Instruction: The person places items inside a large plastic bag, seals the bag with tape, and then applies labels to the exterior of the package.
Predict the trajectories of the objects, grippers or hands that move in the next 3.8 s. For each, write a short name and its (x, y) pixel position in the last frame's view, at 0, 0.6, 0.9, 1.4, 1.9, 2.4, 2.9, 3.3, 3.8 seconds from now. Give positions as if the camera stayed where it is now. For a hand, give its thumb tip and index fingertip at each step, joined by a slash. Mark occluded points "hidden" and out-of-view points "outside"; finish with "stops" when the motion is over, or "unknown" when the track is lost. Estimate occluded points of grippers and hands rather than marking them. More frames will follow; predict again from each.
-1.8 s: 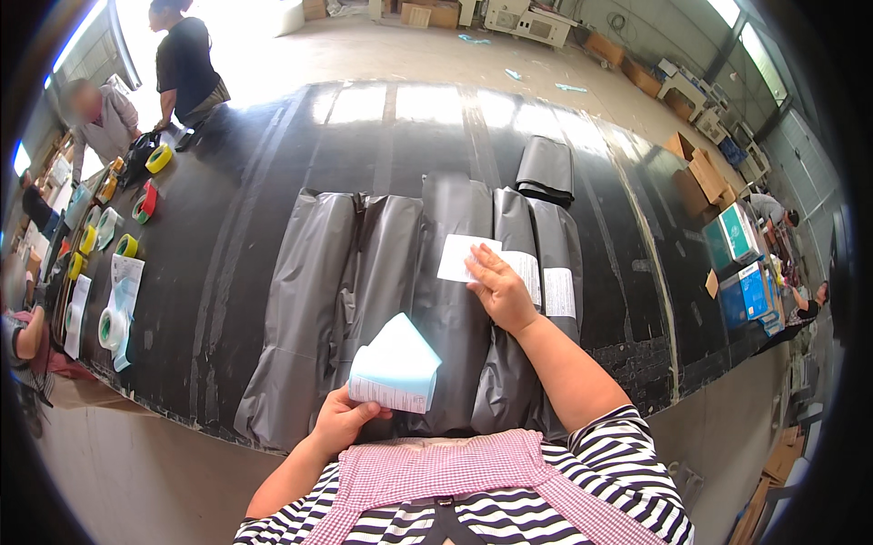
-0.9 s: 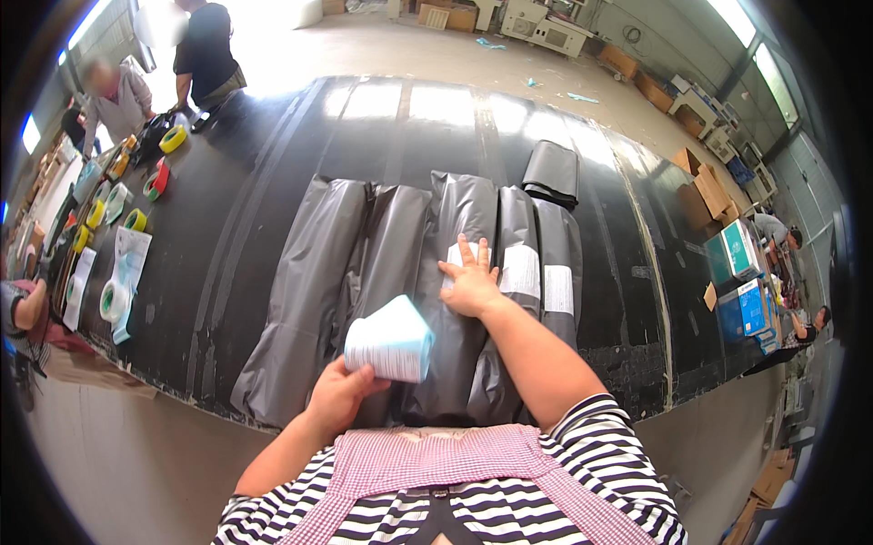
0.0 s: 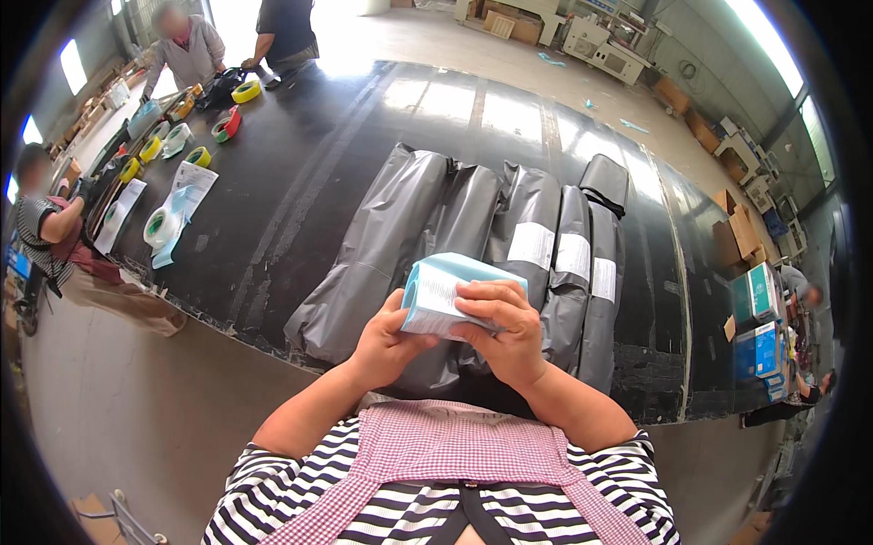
roll of labels on blue backing: (450, 297) (409, 308) (357, 305) (458, 321) (457, 330) (458, 334) (421, 304) (391, 274) (333, 274)
white shipping label: (439, 302) (474, 199) (498, 195) (477, 226) (458, 243) stops
left hand: (437, 340)/(443, 318) (387, 350)/(392, 332) (347, 326)/(356, 296) (433, 331)/(441, 323) (434, 341)/(438, 331) (431, 343)/(440, 331) (395, 310)/(408, 301) (374, 295)/(392, 276) (331, 313)/(338, 294)
right hand: (457, 329)/(459, 305) (501, 179)/(499, 193) (514, 204)/(515, 194) (468, 254)/(486, 225) (450, 270)/(465, 240) (455, 273)/(454, 257) (473, 217)/(466, 202) (404, 314)/(393, 269) (340, 292)/(343, 276)

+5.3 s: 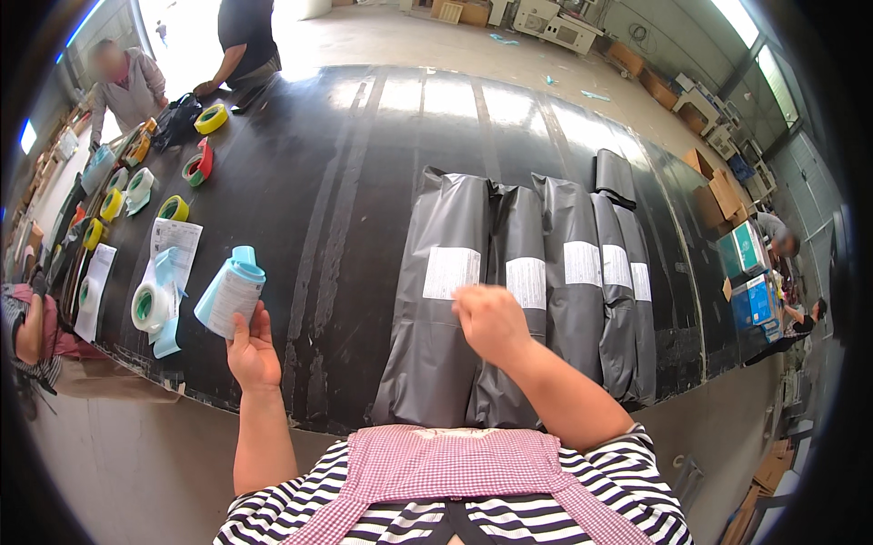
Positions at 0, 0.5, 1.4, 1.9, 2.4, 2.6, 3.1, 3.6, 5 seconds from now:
roll of labels on blue backing: (229, 296) (355, 322) (378, 449) (392, 451) (370, 423) (356, 396) (547, 317) (677, 301) (682, 293)
strip of blue backing paper: hidden hidden (420, 448) (425, 456) (497, 399) (594, 395) (558, 505) (653, 440) hidden
left hand: (235, 314)/(236, 301) (347, 342)/(351, 331) (370, 422)/(387, 423) (380, 431)/(392, 430) (340, 402)/(359, 409) (322, 382)/(337, 388) (535, 315)/(536, 299) (663, 305)/(667, 297) unknown
right hand: (454, 310)/(451, 293) (430, 289)/(413, 265) (382, 408)/(385, 424) (394, 417)/(392, 423) (551, 392)/(551, 383) (654, 390)/(661, 391) (553, 501)/(553, 503) (650, 443)/(652, 443) (528, 440)/(528, 441)

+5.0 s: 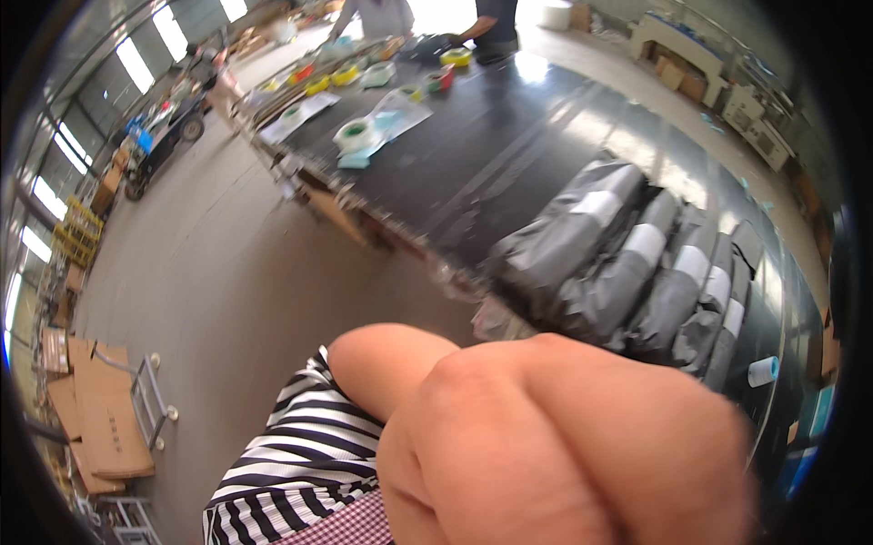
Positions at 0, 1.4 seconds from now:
left hand: outside (345, 146)/(351, 134)
right hand: (560, 440)/(559, 443) (362, 156)/(362, 153)

